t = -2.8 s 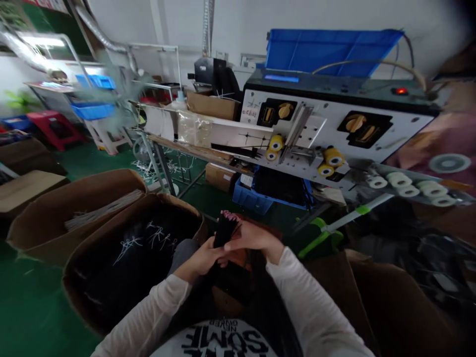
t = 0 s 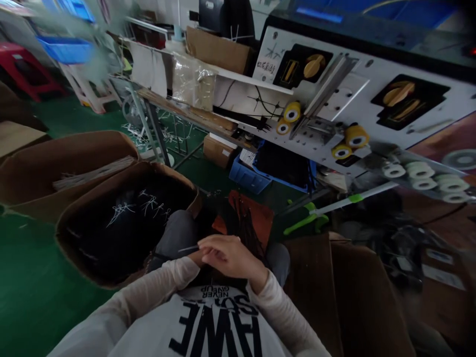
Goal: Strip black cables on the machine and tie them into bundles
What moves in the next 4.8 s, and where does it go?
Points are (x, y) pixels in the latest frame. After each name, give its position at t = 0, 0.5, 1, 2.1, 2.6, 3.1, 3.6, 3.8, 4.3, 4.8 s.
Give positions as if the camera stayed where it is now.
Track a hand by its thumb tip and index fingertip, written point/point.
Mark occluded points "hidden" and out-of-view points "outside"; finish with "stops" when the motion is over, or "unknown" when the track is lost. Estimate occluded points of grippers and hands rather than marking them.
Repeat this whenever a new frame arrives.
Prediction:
black cable bundle: hidden (221, 232) (223, 234) (220, 225) (230, 225) (227, 226) (229, 227) (229, 229) (225, 232) (224, 236)
white twist tie: (189, 249) (196, 233) (225, 239) (217, 223) (246, 232) (240, 232) (245, 241) (246, 244) (228, 228) (230, 236)
right hand: (215, 251)/(208, 246) (226, 234)/(222, 236) (227, 238)/(225, 243) (227, 243)/(225, 241) (230, 236)/(230, 240) (231, 240)/(231, 242) (232, 239)/(235, 244) (234, 240)/(237, 245) (226, 234)/(229, 233) (231, 238)/(232, 239)

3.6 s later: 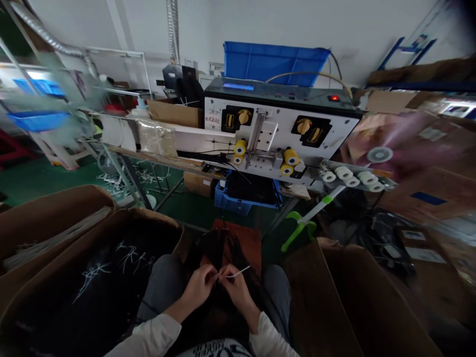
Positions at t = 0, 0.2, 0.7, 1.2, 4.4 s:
black cable bundle: (214, 263) (214, 265) (210, 270) (211, 274) hidden
white twist tie: (233, 275) (234, 277) (213, 265) (216, 273) hidden
black cable bundle: (249, 276) (249, 276) (249, 276) (249, 276) (247, 290)
left hand: (216, 274)/(217, 278) (209, 273)/(212, 276) (210, 266)/(212, 267) (213, 276)/(215, 276) (126, 322)/(112, 337)
right hand: (219, 276)/(223, 281) (221, 277)/(225, 282) (212, 271)/(215, 269) (217, 275)/(219, 275) (251, 275)/(258, 266)

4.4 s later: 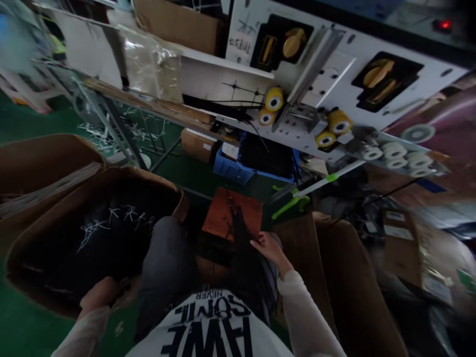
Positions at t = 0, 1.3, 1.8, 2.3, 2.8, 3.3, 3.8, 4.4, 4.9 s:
black cable bundle: (247, 253) (265, 247) (238, 244) (260, 249) (267, 253) (257, 248) (271, 247) (232, 240) (221, 237)
right hand: (252, 241)/(258, 234) (258, 233)/(254, 237) (234, 232)/(226, 239) (249, 243)/(245, 254) (260, 248)/(252, 251) (251, 248)/(246, 255) (268, 239)/(260, 247) (230, 234)/(224, 225) (221, 240)/(221, 225)

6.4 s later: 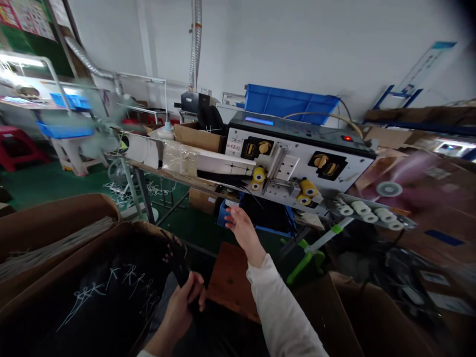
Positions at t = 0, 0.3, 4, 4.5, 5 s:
black cable bundle: (186, 286) (178, 286) hidden hidden (275, 311)
right hand: (232, 210)/(231, 208) (234, 174)/(237, 179) unknown

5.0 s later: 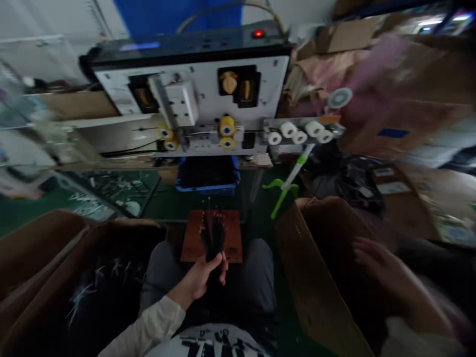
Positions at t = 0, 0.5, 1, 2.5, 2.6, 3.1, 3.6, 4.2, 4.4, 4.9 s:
black cable bundle: (214, 260) (196, 270) (172, 273) (179, 262) (180, 259) (179, 262) (149, 214) (113, 135) (127, 134) (177, 141)
left hand: (223, 254)/(224, 260) (206, 269)/(212, 271) (178, 263)/(186, 266) (189, 266)/(198, 257) (190, 267)/(199, 259) (188, 268)/(198, 260) (146, 205)/(155, 203) (116, 111)/(122, 111) (118, 94)/(121, 94) (145, 104)/(140, 105)

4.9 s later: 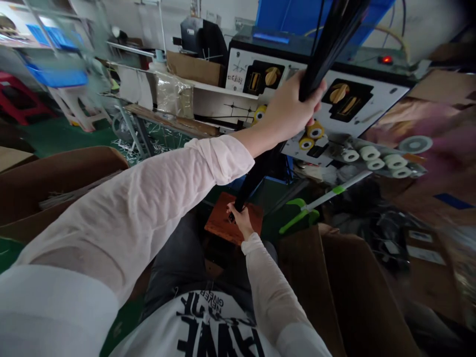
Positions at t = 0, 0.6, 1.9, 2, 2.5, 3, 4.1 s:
black cable bundle: (290, 124) (270, 147) (236, 237) (232, 230) (232, 209) stops
left hand: (322, 88)/(327, 88) (296, 123)/(295, 124) unknown
right hand: (230, 205)/(229, 206) (237, 207)/(237, 211) (250, 230)/(251, 232) (245, 227)/(247, 228) (261, 186)/(266, 163) (250, 189)/(253, 175) (259, 187)/(257, 182)

